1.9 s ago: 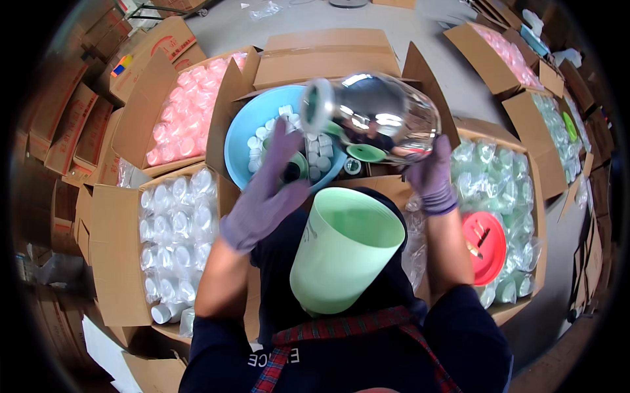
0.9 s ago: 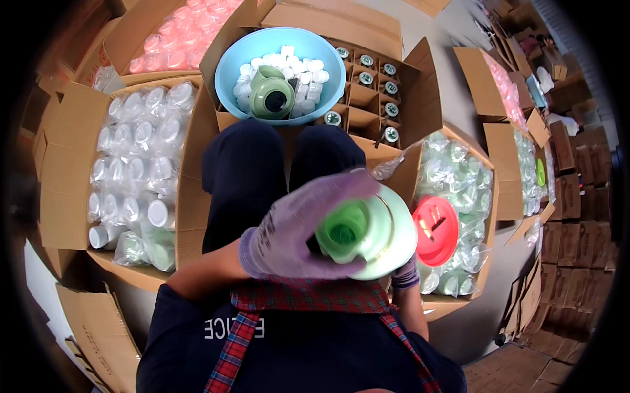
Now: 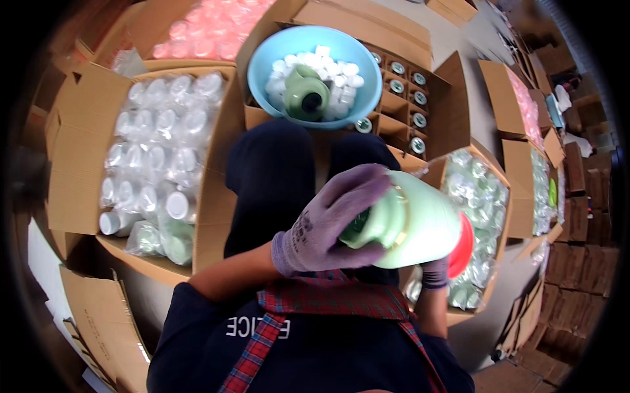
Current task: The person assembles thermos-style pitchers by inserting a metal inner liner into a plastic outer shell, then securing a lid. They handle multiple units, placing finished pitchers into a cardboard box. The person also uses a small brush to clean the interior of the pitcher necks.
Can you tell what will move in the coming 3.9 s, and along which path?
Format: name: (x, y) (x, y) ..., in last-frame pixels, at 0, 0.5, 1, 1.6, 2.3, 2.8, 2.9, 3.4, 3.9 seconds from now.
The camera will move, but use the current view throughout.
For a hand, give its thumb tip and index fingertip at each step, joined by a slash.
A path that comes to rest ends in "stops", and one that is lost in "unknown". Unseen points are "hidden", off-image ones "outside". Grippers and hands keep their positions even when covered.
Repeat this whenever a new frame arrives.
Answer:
green plastic pitcher shell: (406, 220) (334, 201) (365, 185) stops
shiny silver inner liner: (374, 227) (328, 178) (352, 173) hidden hidden hidden hidden hidden hidden
green base cap with black center: (307, 99) (307, 99) (339, 145) (334, 177) (333, 177) (327, 182) (330, 179) (337, 184) (339, 196)
left hand: (378, 252)/(384, 180) (284, 88)/(266, 81) (320, 156)/(315, 123) (316, 179)/(336, 173) (307, 155)/(320, 140) (302, 158)/(326, 143) (306, 161)/(328, 141) (325, 168)/(351, 143) (337, 168)/(365, 144)
right hand: (447, 225)/(434, 210) (344, 204)/(353, 190) (409, 119)/(373, 99) (394, 183)/(373, 173) (386, 221)/(365, 173) (370, 274)/(358, 173) (383, 239)/(377, 144) (394, 229)/(362, 158) (370, 217)/(370, 167)

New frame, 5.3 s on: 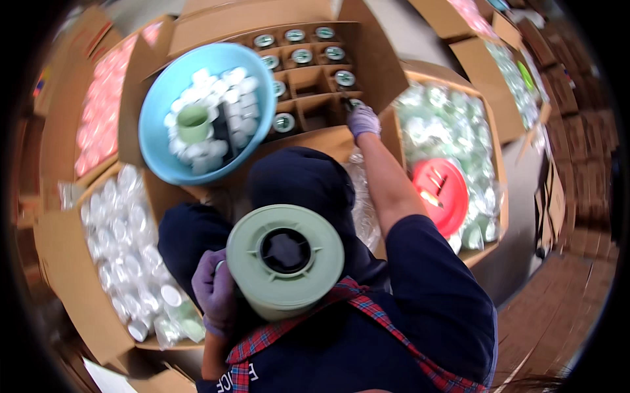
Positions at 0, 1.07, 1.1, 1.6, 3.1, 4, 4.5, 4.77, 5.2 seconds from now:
green plastic pitcher shell: (282, 280) (297, 291) (313, 286) (311, 317) (262, 270) (273, 290) (266, 252) (270, 252) (272, 258)
shiny silver inner liner: hidden hidden hidden hidden hidden (280, 227) (262, 205) (265, 216) hidden
green base cap with black center: (285, 253) (290, 278) (309, 271) (324, 300) (250, 201) hidden hidden hidden hidden
small pronged hand tool: (437, 181) (433, 181) (443, 179) (378, 325) (450, 203) stops
left hand: (227, 264)/(237, 261) (252, 241)/(264, 237) (255, 241)/(267, 237) (284, 258)/(278, 265) (203, 273)/(202, 249) (260, 317)/(253, 298) (260, 315)/(252, 299) (259, 322)/(246, 308) (260, 320)/(250, 302)
right hand: (352, 112)/(354, 113) (432, 180)/(436, 182) (433, 180)/(436, 184) (386, 297)/(375, 295) (452, 205)/(458, 194) (286, 237)/(258, 185) (222, 139)/(218, 134) (215, 152)/(209, 142) (243, 208)/(221, 189)

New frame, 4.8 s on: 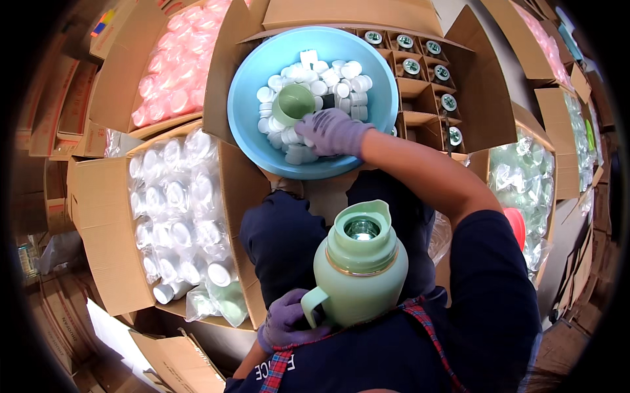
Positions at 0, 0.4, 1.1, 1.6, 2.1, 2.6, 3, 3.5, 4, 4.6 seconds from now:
green plastic pitcher shell: (359, 268) (360, 274) (362, 266) (358, 295) (335, 312) (332, 312) (342, 323) (380, 321) (372, 318) (376, 309)
green cup lid: (293, 104) (293, 104) (281, 98) (391, 214) (365, 246) (356, 252) (346, 259) (384, 261) (375, 261) (381, 249)
small white stopper: hidden (358, 218) (378, 206) hidden hidden hidden hidden hidden hidden hidden
clear plastic bag: hidden hidden hidden (181, 327) (194, 298) (177, 267) (179, 264) (396, 181) (268, 164) (320, 174)
left hand: (327, 332)/(319, 317) (329, 331)/(324, 312) (337, 325)/(331, 310) (344, 329)/(336, 313) (201, 277)/(189, 273) (177, 264)/(175, 265) (151, 241)/(164, 241) (292, 210)/(218, 83) (226, 190)/(223, 161) (249, 134)/(257, 101)
right hand: (311, 143)/(306, 130) (374, 236)/(347, 205) (304, 117)/(282, 82) (423, 218)/(402, 161) (394, 268)/(368, 198) (379, 279)/(362, 202) (369, 274)/(347, 204) (416, 70)/(397, 69) (376, 277)/(359, 226) (386, 239)/(397, 142)

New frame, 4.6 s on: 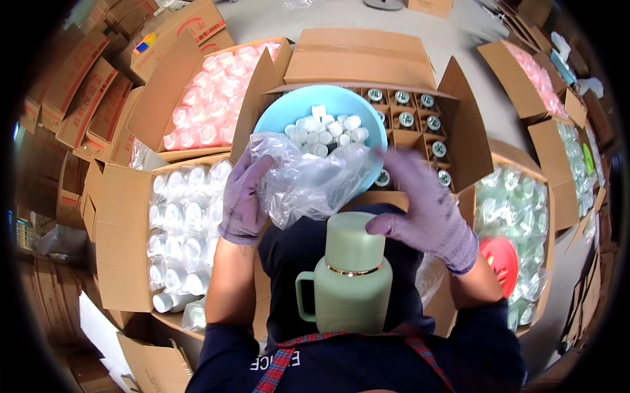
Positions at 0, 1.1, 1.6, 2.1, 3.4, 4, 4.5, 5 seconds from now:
green plastic pitcher shell: (351, 293) (351, 295) (355, 296) (348, 301) (348, 303) (357, 289) (280, 330) (175, 306)
green cup lid: (354, 241) (356, 243) (363, 242) (350, 247) (354, 243) (370, 229) (243, 319) (162, 305)
clear plastic bag: (310, 179) (379, 189) (377, 171) (324, 148) (338, 220) (363, 272) (265, 335) (167, 311)
left hand: (267, 157)/(275, 137) (354, 258)/(353, 212) (346, 250)/(356, 216) (319, 260)/(334, 212) (300, 241)/(289, 216) (290, 298)/(277, 273) (272, 351)/(262, 330) (185, 318)/(185, 320)
right hand: (358, 233)/(365, 163) (416, 163)/(418, 151) (398, 119)/(400, 111) (355, 100)/(358, 91) (416, 211)/(404, 198) (398, 345)/(387, 338) (394, 326)/(385, 314) (351, 325)/(337, 309)

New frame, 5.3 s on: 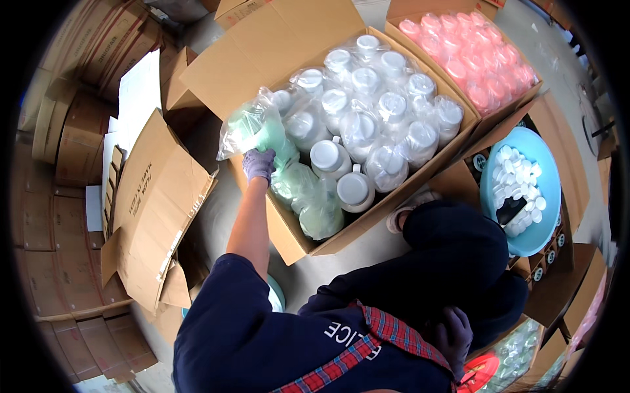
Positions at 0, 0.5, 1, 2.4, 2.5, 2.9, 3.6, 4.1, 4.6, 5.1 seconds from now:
green plastic pitcher shell: (264, 140) (278, 147) (275, 152) stops
green cup lid: (246, 124) (270, 145) (268, 148) hidden hidden hidden hidden hidden hidden hidden
clear plastic bag: (254, 133) (278, 145) (275, 152) stops
white plastic pitcher shell: (265, 138) (265, 138) (252, 134) (489, 335) (486, 325) (496, 317) (500, 307) stops
white base cap with black center: hidden hidden hidden (514, 307) (510, 287) (509, 280) (536, 212) (533, 215) (533, 219) (517, 205)
left hand: (272, 150)/(268, 155) (308, 140)/(313, 151) (270, 127)/(265, 132) (506, 278)/(525, 260) (524, 272)/(534, 258) (538, 269)/(543, 241) (549, 236)/(553, 214) (544, 248)/(551, 212) (542, 246)/(546, 215) (525, 262)/(531, 236)
right hand: (441, 325)/(445, 311) (450, 311)/(448, 308) (447, 309)/(447, 308) (499, 340)/(525, 325) (501, 331)/(531, 310) (530, 318)/(544, 291) (549, 240)/(557, 225) (549, 243)/(550, 233) (550, 246)/(548, 236) (499, 332)/(510, 321)

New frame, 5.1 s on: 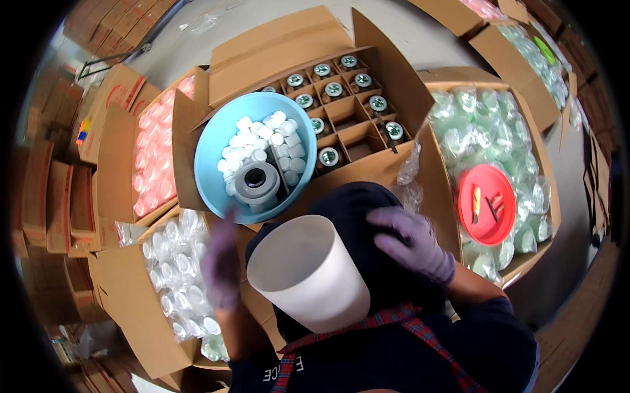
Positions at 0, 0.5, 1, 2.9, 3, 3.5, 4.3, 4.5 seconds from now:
thin black tool: (388, 139) (388, 139) (388, 139) (385, 127) (387, 124) (394, 139) hidden hidden
white plastic pitcher shell: (308, 274) (241, 275) (268, 242) (322, 284) (322, 272) (314, 261) (319, 299) (319, 299)
white cup lid: hidden (372, 281) (486, 223) stops
shiny silver inner liner: (329, 157) (329, 157) (329, 157) (329, 157) (329, 157) (326, 157) (256, 192) (310, 193)
left hand: (245, 253)/(241, 219) (185, 301)/(173, 292) (210, 274)/(219, 262) (279, 283)/(281, 295) (276, 273)/(280, 285) (272, 267)/(276, 272) (244, 178)/(199, 138) (256, 282)/(212, 225)
right hand: (374, 245)/(369, 221) (372, 299)/(379, 238) (434, 165)/(440, 157) (392, 141)/(394, 129) (392, 139)/(395, 128) (326, 167)/(325, 154) (367, 194)/(361, 111) (373, 159)/(350, 116)

